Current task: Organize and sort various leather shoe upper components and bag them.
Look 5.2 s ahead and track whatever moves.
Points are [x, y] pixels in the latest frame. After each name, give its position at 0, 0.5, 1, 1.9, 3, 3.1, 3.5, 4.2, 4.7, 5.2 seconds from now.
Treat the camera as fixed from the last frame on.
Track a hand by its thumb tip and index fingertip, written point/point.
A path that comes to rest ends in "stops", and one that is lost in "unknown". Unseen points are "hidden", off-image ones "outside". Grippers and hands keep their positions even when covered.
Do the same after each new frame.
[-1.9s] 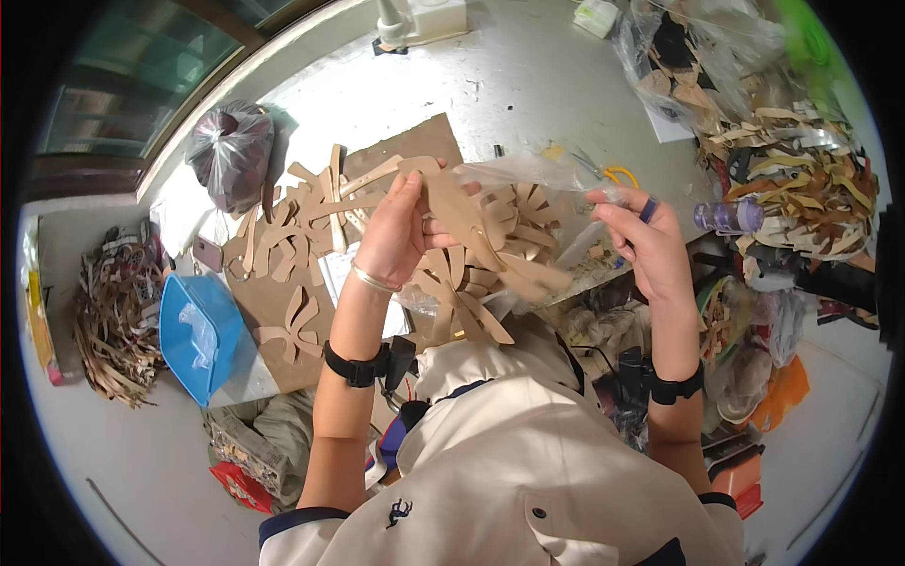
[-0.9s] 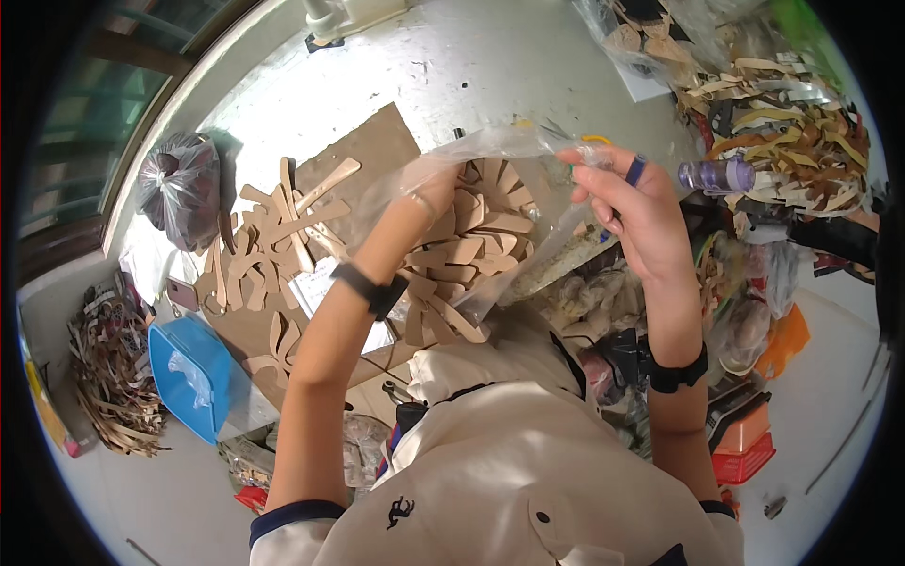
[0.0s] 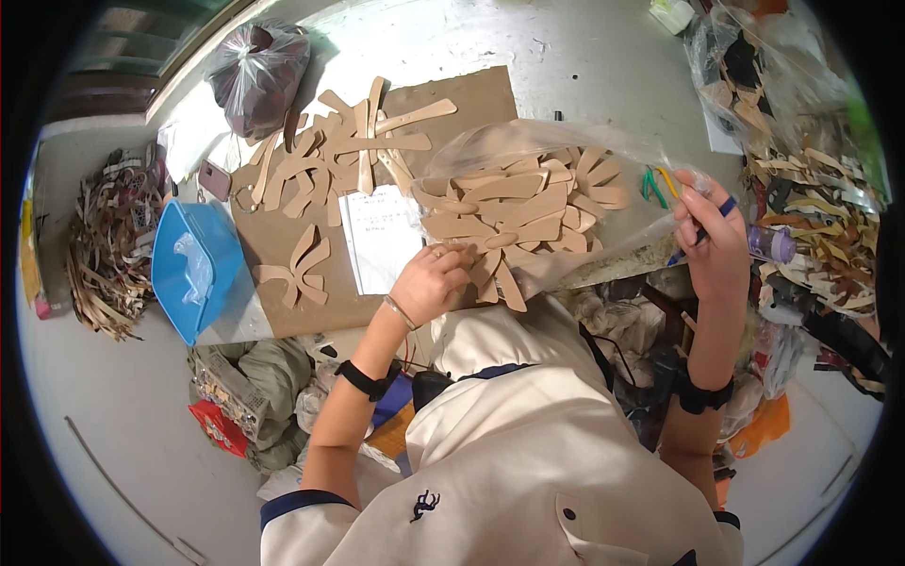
clear plastic bag: [544, 198] [546, 193] [570, 202] [562, 211] [562, 210] [568, 215] [540, 199] [547, 194] stops
blue pen: [711, 222] [712, 228] [726, 208] [719, 215] [704, 211] [703, 213] [708, 221] [700, 231] [696, 243] [620, 332]
tan leather upper stack: [495, 255] [497, 243] [543, 199] hidden [540, 181] [540, 181] [540, 181] [540, 181] hidden hidden
tan leather upper piece: hidden hidden hidden hidden hidden hidden hidden [494, 203] [488, 226] [486, 254]
left hand: [453, 286]/[466, 281] [530, 285]/[540, 279] [560, 159]/[564, 154] unknown
right hand: [689, 192]/[675, 173] [692, 198]/[678, 180] [697, 180]/[681, 158] [695, 190]/[679, 182] [684, 179]/[665, 159] [686, 179]/[668, 159] [692, 188]/[675, 168] [684, 199]/[666, 175] [677, 212]/[659, 188] [591, 306]/[604, 251]

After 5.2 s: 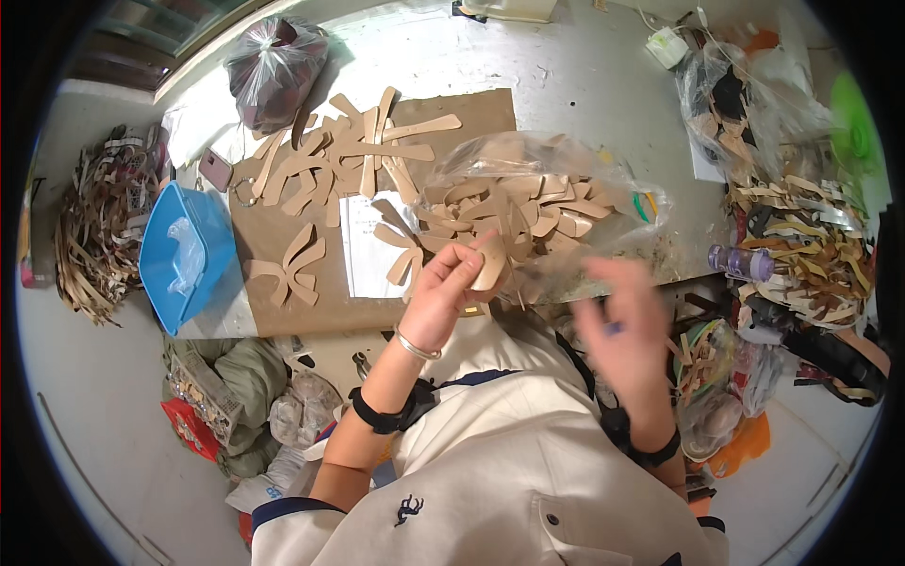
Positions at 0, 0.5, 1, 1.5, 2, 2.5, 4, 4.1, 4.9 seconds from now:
clear plastic bag: [537, 209] [537, 209] [537, 209] [537, 209] [537, 209] [537, 206] [536, 211] [532, 211] [512, 217]
blue pen: [614, 327] [564, 273] [626, 241] [630, 259] [633, 257] [554, 286] [564, 291] [561, 294] [593, 293]
tan leather upper piece: [406, 243] [406, 243] [400, 237] [374, 244] [530, 230] hidden hidden hidden hidden
left hand: [472, 256]/[477, 267] [454, 280]/[467, 279] [426, 262]/[403, 256] [379, 275]/[378, 259] [496, 253]/[511, 237] [449, 200]/[450, 174] [424, 230]/[408, 226] [422, 228]/[410, 230] [393, 196]/[395, 187]
right hand: [586, 304]/[600, 251] [537, 269]/[526, 253] [606, 210]/[613, 191] [608, 232]/[597, 218] [603, 249]/[593, 231] [558, 290]/[549, 257] [560, 295]/[561, 289] [562, 298]/[562, 292] [578, 302]/[581, 280]

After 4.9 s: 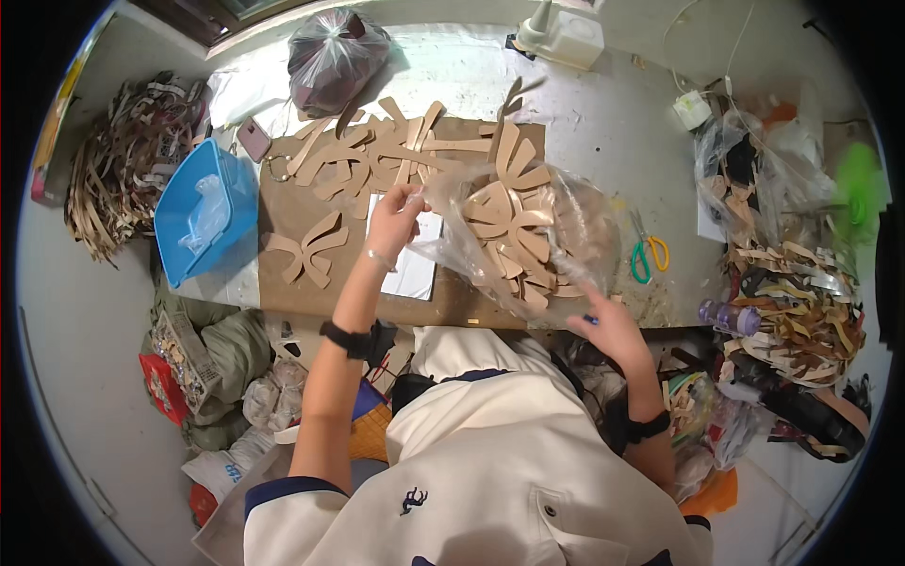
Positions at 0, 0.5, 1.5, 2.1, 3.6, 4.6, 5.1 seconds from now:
blue pen: [588, 320] [574, 252] [648, 277] [439, 314] hidden hidden hidden
left hand: [424, 201]/[426, 193] [433, 199]/[424, 165] [495, 248]/[496, 236] [378, 355]/[387, 337] outside outside outside
right hand: [574, 326]/[579, 306] [573, 256]/[573, 234] [639, 247]/[644, 242] [430, 317]/[431, 319] [348, 469]/[350, 465] [324, 536]/[322, 533] [333, 562]/[334, 559]

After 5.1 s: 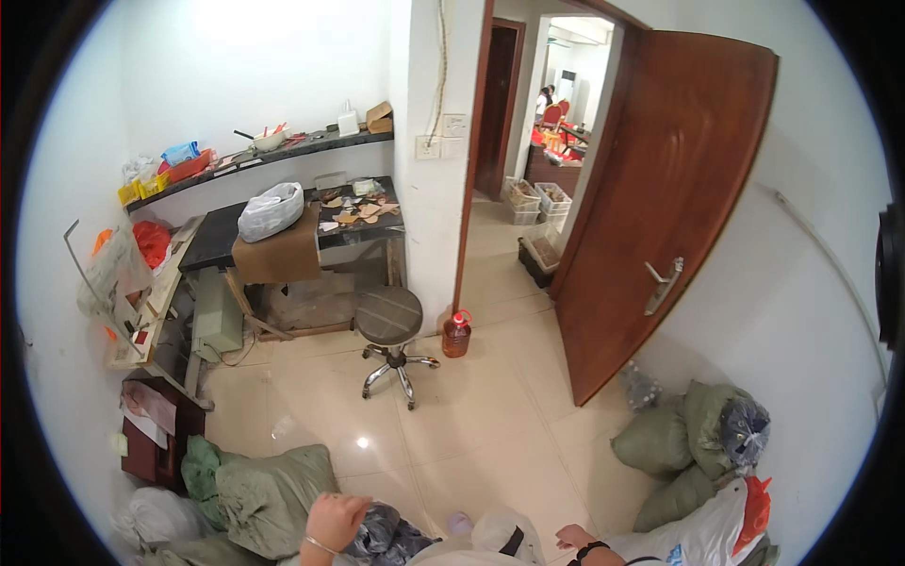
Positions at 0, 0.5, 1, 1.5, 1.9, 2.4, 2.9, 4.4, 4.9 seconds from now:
roll of clear tape: hidden hidden [372, 195] [372, 195] [372, 195] [335, 194] [279, 243] [476, 442] [554, 538]
left hand: [366, 511]/[368, 504] [287, 401]/[289, 396] [235, 307]/[237, 307] [260, 255]/[263, 256] [279, 233]/[282, 234] [289, 205]/[293, 207] [276, 243]/[285, 244] [469, 433]/[469, 433] [563, 536]/[560, 534]
right hand: [556, 533]/[555, 538] [476, 405]/[478, 406] [313, 304]/[312, 306] [370, 217]/[369, 219] [389, 200]/[389, 199] [336, 194]/[336, 195] [282, 243]/[280, 247] [480, 437]/[462, 440] [567, 547]/[551, 541]

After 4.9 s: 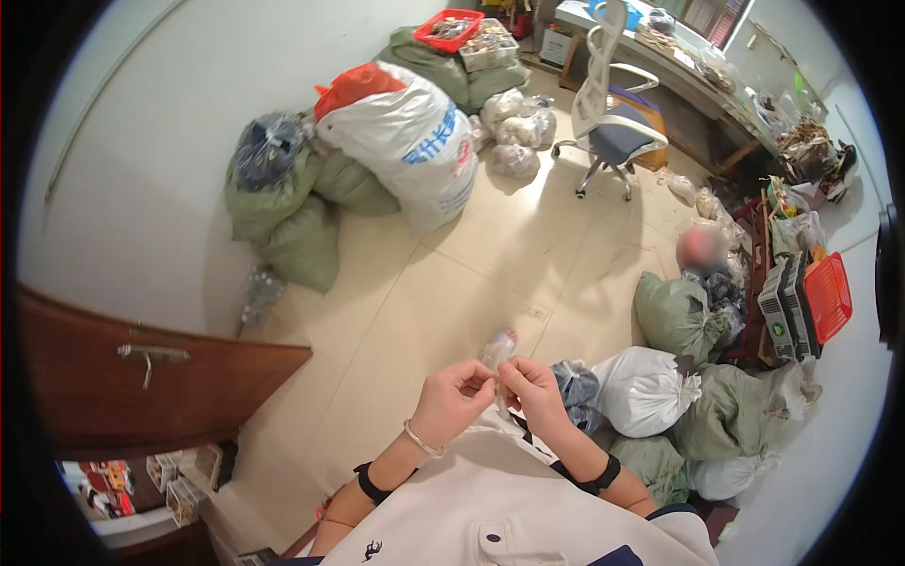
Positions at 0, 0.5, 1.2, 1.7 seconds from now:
roll of clear tape: [499, 382] [623, 235] [718, 151] [740, 119]
left hand: [493, 380]/[492, 383] [631, 223]/[627, 224] [728, 143]/[729, 140] [735, 107]/[737, 105]
right hand: [504, 365]/[506, 387] [636, 224]/[633, 239] [739, 177]/[729, 162] [744, 127]/[738, 121]

